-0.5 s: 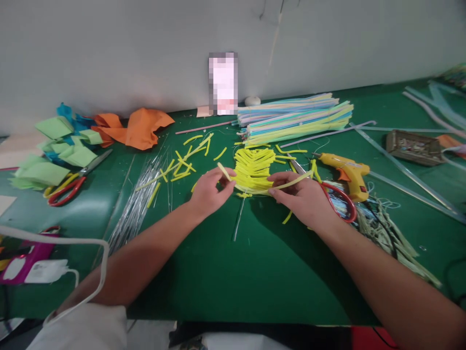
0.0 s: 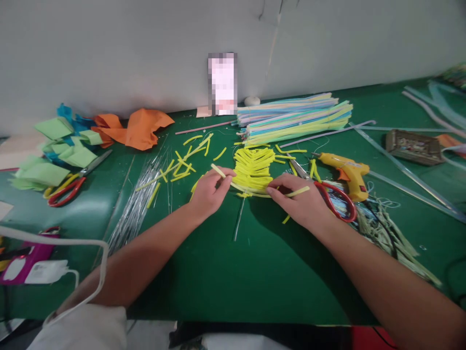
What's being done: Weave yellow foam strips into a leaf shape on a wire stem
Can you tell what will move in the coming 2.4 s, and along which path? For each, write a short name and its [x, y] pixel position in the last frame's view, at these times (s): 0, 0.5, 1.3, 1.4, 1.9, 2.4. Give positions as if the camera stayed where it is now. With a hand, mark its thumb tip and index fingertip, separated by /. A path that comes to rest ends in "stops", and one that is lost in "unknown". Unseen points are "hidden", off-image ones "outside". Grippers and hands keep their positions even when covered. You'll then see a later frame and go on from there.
yellow woven leaf on wire stem: [253, 170] [250, 171] [253, 168] [266, 161] [269, 154] [248, 162]
long pale yellow strip: [254, 194] [240, 189] [200, 162] [194, 145] [253, 263] [272, 219]
left hand: [230, 177]/[235, 179] [215, 165]/[221, 179] [144, 146]/[163, 156] [126, 143]/[145, 148] [231, 172]/[220, 198] [240, 176]/[238, 198]
right hand: [269, 189]/[268, 190] [276, 186]/[275, 172] [273, 186]/[267, 184] [287, 177]/[282, 175] [295, 168]/[300, 167] [272, 187]/[281, 177]

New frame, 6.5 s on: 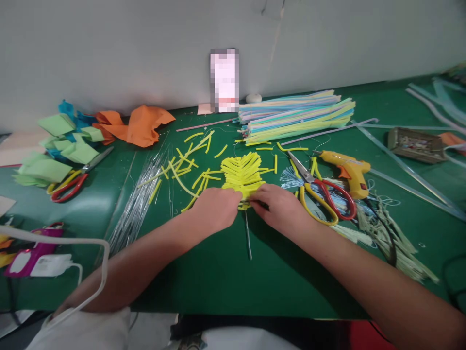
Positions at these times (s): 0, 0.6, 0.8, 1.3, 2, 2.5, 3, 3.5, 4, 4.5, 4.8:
long pale yellow strip: [189, 190] [187, 190] [188, 190] [237, 199] [245, 200] [245, 196] [237, 195] [244, 196] stops
left hand: [235, 204]/[233, 205] [236, 203]/[234, 205] [235, 201]/[232, 204] [232, 200]/[234, 199] [232, 200]/[234, 199] [231, 197]/[235, 198] [214, 194]/[211, 188] [227, 200]/[227, 202] [221, 195]/[219, 198] [224, 197]/[223, 198] [222, 193]/[220, 197]
right hand: [253, 202]/[248, 203] [253, 204]/[251, 205] [257, 204]/[253, 205] [267, 189]/[266, 195] [278, 185]/[272, 181] [257, 193]/[255, 195] [254, 191]/[251, 192] stops

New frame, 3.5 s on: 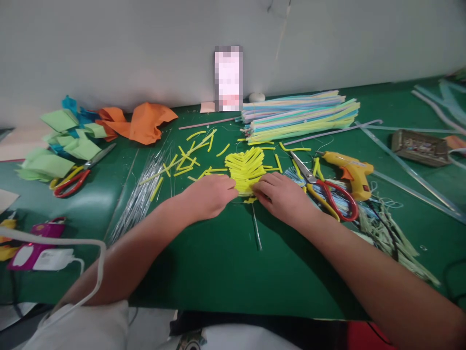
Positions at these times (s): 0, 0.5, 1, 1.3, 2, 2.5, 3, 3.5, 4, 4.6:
left hand: [228, 198]/[228, 201] [222, 194]/[220, 196] [226, 195]/[225, 197] [224, 191]/[221, 196] [237, 194]/[231, 190] [243, 194]/[245, 168] [241, 194]/[246, 171] [245, 195]/[244, 169] [244, 194]/[244, 171] [240, 187]/[242, 164]
right hand: [255, 191]/[253, 191] [255, 191]/[253, 190] [256, 191]/[253, 191] [256, 190]/[252, 189] [267, 188]/[261, 184] [275, 187]/[265, 180] [274, 181]/[264, 180] [276, 184]/[261, 178] [272, 180]/[259, 178] [268, 190]/[259, 181]

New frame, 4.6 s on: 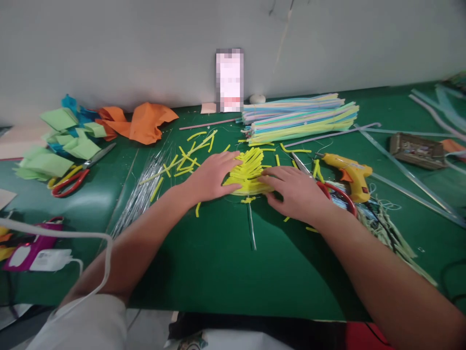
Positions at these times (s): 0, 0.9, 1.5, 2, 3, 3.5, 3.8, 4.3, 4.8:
left hand: [241, 187]/[243, 165] [220, 190]/[222, 192] [222, 195]/[220, 201] [223, 196]/[221, 201] [236, 200]/[232, 202] [237, 201]/[234, 202] [241, 201]/[234, 201] [242, 199]/[237, 199] [243, 199]/[238, 199]
right hand: [268, 191]/[259, 182] [267, 190]/[260, 187] [272, 200]/[268, 196] [267, 196]/[269, 196] [257, 198]/[254, 199] [255, 200]/[254, 198] [252, 201]/[252, 199] [251, 198]/[252, 199] [250, 199]/[249, 197]

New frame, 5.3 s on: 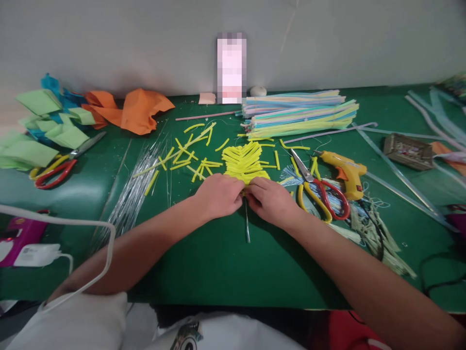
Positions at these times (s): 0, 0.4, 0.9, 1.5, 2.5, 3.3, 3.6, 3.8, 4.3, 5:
left hand: [240, 195]/[236, 194] [241, 196]/[240, 195] [239, 195]/[241, 195] [240, 195]/[241, 196] [241, 194]/[243, 196] [239, 193]/[242, 197] [239, 192]/[242, 197] [239, 193]/[241, 197] [236, 192]/[240, 191] [218, 179]/[218, 181]
right hand: [247, 194]/[247, 197] [249, 194]/[248, 195] [249, 194]/[247, 196] [249, 194]/[247, 196] [251, 194]/[246, 196] [249, 192]/[245, 197] [249, 192]/[246, 197] [250, 192]/[246, 197] [263, 187]/[262, 189] [251, 193]/[247, 193]

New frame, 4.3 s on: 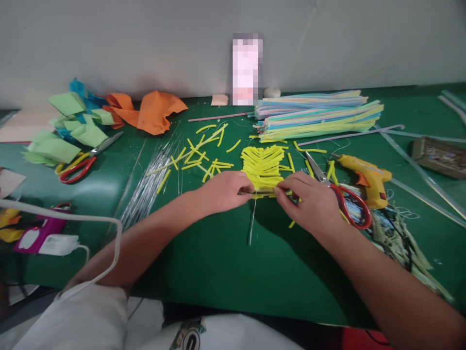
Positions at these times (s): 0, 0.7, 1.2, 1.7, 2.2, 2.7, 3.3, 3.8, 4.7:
long pale yellow strip: [262, 192] [249, 192] [249, 190] [256, 190] [256, 189] [256, 189] [265, 190] [265, 189] [273, 182]
left hand: [247, 194]/[251, 192] [229, 179]/[228, 182] [230, 177]/[233, 180] [250, 189]/[252, 184] [235, 170]/[232, 165] [228, 160]/[225, 160] [267, 176]/[273, 169] [261, 193]/[273, 164] [268, 184]/[276, 185]
right hand: [276, 189]/[275, 192] [263, 195]/[258, 196] [263, 195]/[258, 189] [265, 188]/[259, 184] [274, 188]/[277, 180] [305, 187]/[304, 189] [274, 184]/[272, 194] [269, 189]/[272, 207] [269, 189]/[271, 204]

